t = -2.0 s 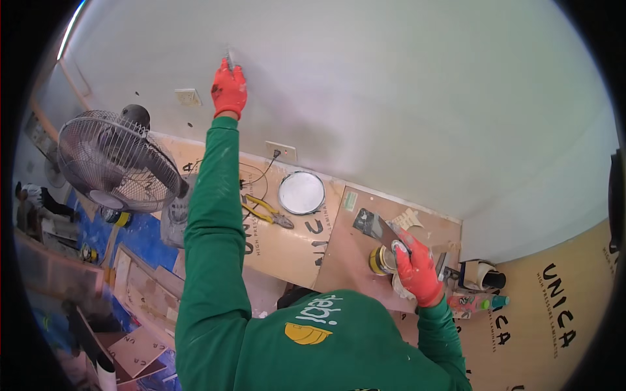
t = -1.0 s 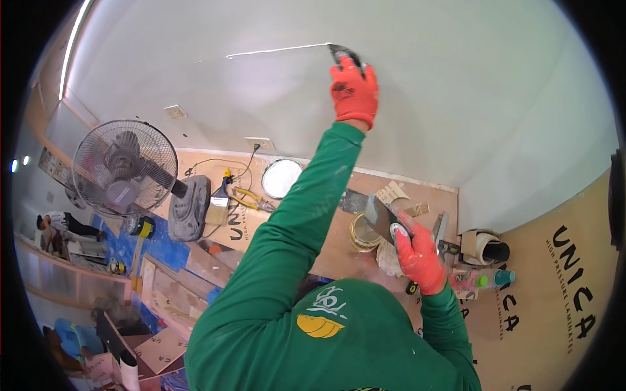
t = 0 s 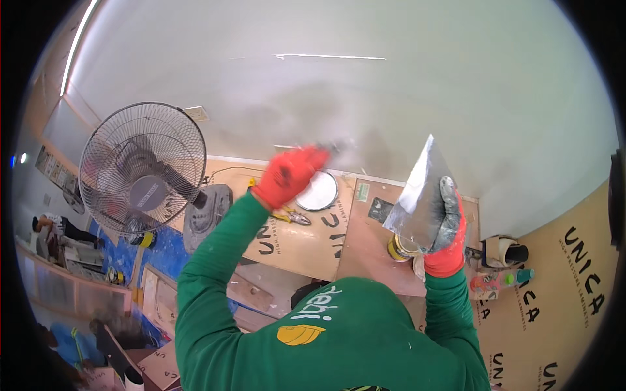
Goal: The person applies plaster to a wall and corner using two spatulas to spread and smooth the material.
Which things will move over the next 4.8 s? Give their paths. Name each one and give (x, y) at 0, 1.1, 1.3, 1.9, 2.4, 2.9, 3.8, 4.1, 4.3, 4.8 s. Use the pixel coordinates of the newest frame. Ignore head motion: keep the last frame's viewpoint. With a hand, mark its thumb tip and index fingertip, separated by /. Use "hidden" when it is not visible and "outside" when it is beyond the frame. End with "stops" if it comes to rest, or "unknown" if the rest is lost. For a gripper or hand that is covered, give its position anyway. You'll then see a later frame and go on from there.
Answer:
square metal spatula blade: (333, 149) (304, 52) (362, 57) (486, 122) (484, 175) (375, 143) (282, 127) (207, 65) (233, 52) (216, 56)
square metal spatula blade: (421, 195) (445, 201) (462, 207) (497, 222) (504, 189) (398, 200) (376, 175) (378, 184) (369, 190) (376, 189)
left hand: (312, 171)/(326, 153) (320, 67)/(300, 55) (377, 77)/(356, 60) (476, 139)/(478, 109) (460, 191)/(480, 171) (381, 143)/(392, 149) (251, 152)/(260, 127) (214, 69)/(207, 69) (240, 62)/(228, 58) (226, 61)/(215, 58)
right hand: (443, 208)/(438, 183) (448, 219)/(466, 194) (460, 225)/(484, 199) (488, 241)/(512, 220) (494, 210)/(522, 195) (406, 222)/(421, 190) (395, 189)/(380, 170) (384, 198)/(377, 179) (375, 200)/(369, 182) (383, 202)/(380, 186)

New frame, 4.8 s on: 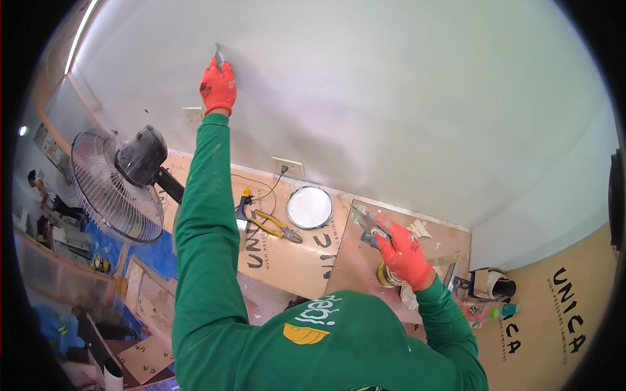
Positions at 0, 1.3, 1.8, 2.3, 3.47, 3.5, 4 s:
square metal spatula blade: (219, 58) (498, 119) (466, 198) (361, 154) (217, 51) (215, 50) (333, 46)
square metal spatula blade: (373, 223) (449, 269) (482, 250) (435, 216) (407, 218) (404, 218) (429, 231)
left hand: (228, 64)/(218, 59) (503, 144)/(490, 119) (442, 207)/(450, 188) (343, 160)/(358, 178) (214, 60)/(206, 61) (219, 60)/(209, 60) (342, 65)/(326, 52)
right hand: (378, 237)/(377, 220) (452, 286)/(455, 267) (476, 271)/(499, 251) (461, 211)/(449, 197) (408, 238)/(426, 213) (408, 238)/(426, 214) (430, 250)/(448, 225)

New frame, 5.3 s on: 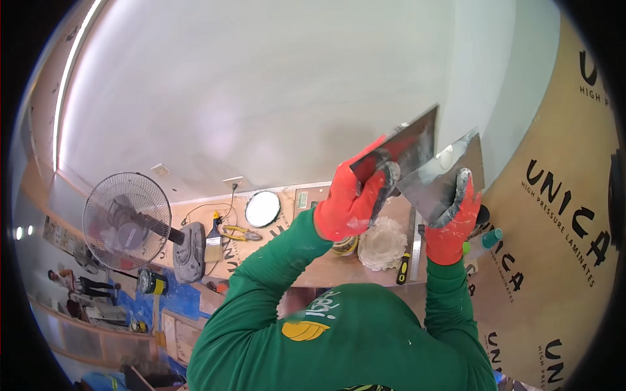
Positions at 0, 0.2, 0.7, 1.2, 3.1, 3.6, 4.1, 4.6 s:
square metal spatula blade: (399, 154) (368, 184) (150, 134) (182, 107) (165, 141) (153, 105) (148, 112) (197, 70)
square metal spatula blade: (445, 178) (439, 168) (395, 160) (393, 157) (295, 200) (271, 192) (269, 187) (297, 186)
left hand: (373, 178)/(381, 144) (352, 201)/(370, 171) (156, 139)/(146, 139) (191, 114)/(180, 110) (160, 149)/(161, 141) (162, 110)/(157, 110) (153, 114)/(151, 115) (210, 76)/(200, 74)
right hand: (440, 197)/(463, 173) (427, 182)/(460, 162) (382, 178)/(416, 155) (383, 176)/(414, 149) (311, 213)/(295, 193) (284, 207)/(275, 188) (284, 197)/(275, 180) (311, 197)/(305, 179)

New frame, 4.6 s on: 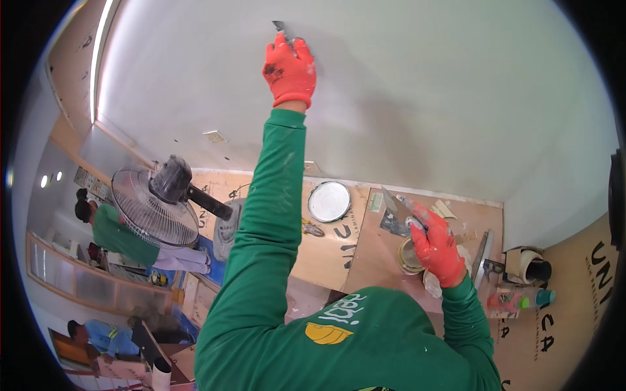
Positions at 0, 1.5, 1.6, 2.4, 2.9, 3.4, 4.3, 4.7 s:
square metal spatula blade: (283, 31) (242, 72) (219, 73) (240, 44) (359, 5) (509, 116) (206, 98) (230, 71)
square metal spatula blade: (399, 210) (496, 202) (488, 202) (451, 184) (495, 215) (530, 233) (514, 205) (498, 203)
left hand: (300, 42)/(285, 37) (236, 94)/(236, 88) (217, 90)/(214, 87) (249, 52)/(239, 51) (368, 23)/(349, 14) (505, 136)/(497, 99) (214, 104)/(208, 103) (239, 75)/(234, 74)
right hand: (413, 226)/(411, 204) (485, 222)/(517, 206) (479, 222)/(509, 204) (459, 208)/(472, 183) (501, 234)/(515, 212) (523, 256)/(547, 234) (509, 227)/(535, 211) (504, 228)/(519, 207)

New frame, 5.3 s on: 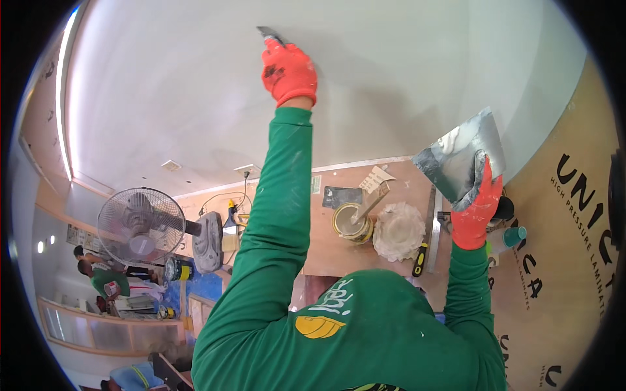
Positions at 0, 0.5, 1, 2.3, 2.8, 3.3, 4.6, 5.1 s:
square metal spatula blade: (271, 36) (358, 74) (278, 219) (272, 221) (283, 240) (328, 229) (342, 224) (354, 216)
square metal spatula blade: (462, 158) (490, 179) (291, 224) (328, 239) (378, 236) (363, 238) (373, 282) (334, 291)
wooden stirring stick: (372, 201) (372, 201) (372, 201) (372, 201) (372, 201) (364, 203) (377, 231) (350, 252)
left hand: (293, 48)/(272, 44) (350, 84)/(350, 68) (269, 216)/(281, 202) (258, 219)/(268, 212) (277, 232)/(283, 238) (320, 214)/(337, 213) (327, 217)/(338, 208) (335, 216)/(344, 202)
right hand: (466, 177)/(483, 152) (483, 197)/(511, 183) (319, 249)/(284, 232) (329, 225)/(339, 214) (381, 219)/(386, 205) (348, 215)/(358, 206) (375, 241)/(382, 232) (341, 261)/(351, 245)

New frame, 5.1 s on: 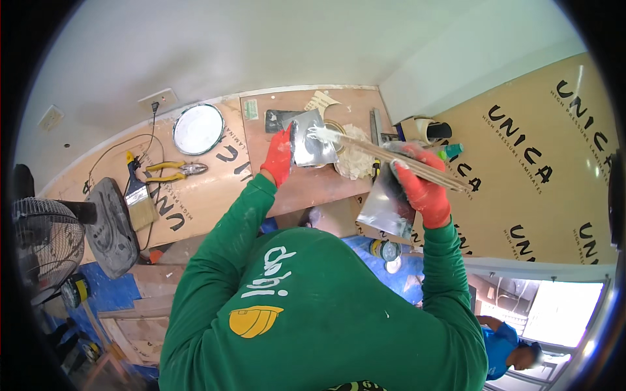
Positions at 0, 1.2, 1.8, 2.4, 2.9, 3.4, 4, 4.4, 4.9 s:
square metal spatula blade: (310, 139) (305, 143) (293, 143) (313, 138) (311, 138) (293, 137) (330, 147) (364, 93) (266, 123)
square metal spatula blade: (389, 200) (353, 157) (410, 165) (393, 189) (408, 184) (373, 168) (370, 190) (383, 140) (353, 153)
yellow tin can of plaster: (334, 134) (334, 134) (334, 134) (334, 134) (334, 134) (334, 134) (378, 146) (374, 114) (368, 105)
wooden stirring stick: (391, 158) (359, 126) (395, 133) (399, 155) (400, 143) (357, 134) (410, 163) (408, 105) (403, 98)
left hand: (289, 141)/(294, 125) (288, 134)/(306, 130) (274, 142)/(282, 136) (293, 138)/(297, 125) (295, 140)/(297, 125) (267, 144)/(274, 132) (306, 130)/(316, 124) (353, 82)/(359, 87) (241, 124)/(247, 113)
right hand: (397, 165)/(399, 149) (345, 133)/(348, 127) (415, 128)/(408, 126) (407, 152)/(406, 143) (418, 142)/(413, 133) (371, 154)/(367, 139) (376, 162)/(373, 150) (381, 124)/(382, 113) (355, 169)/(361, 144)

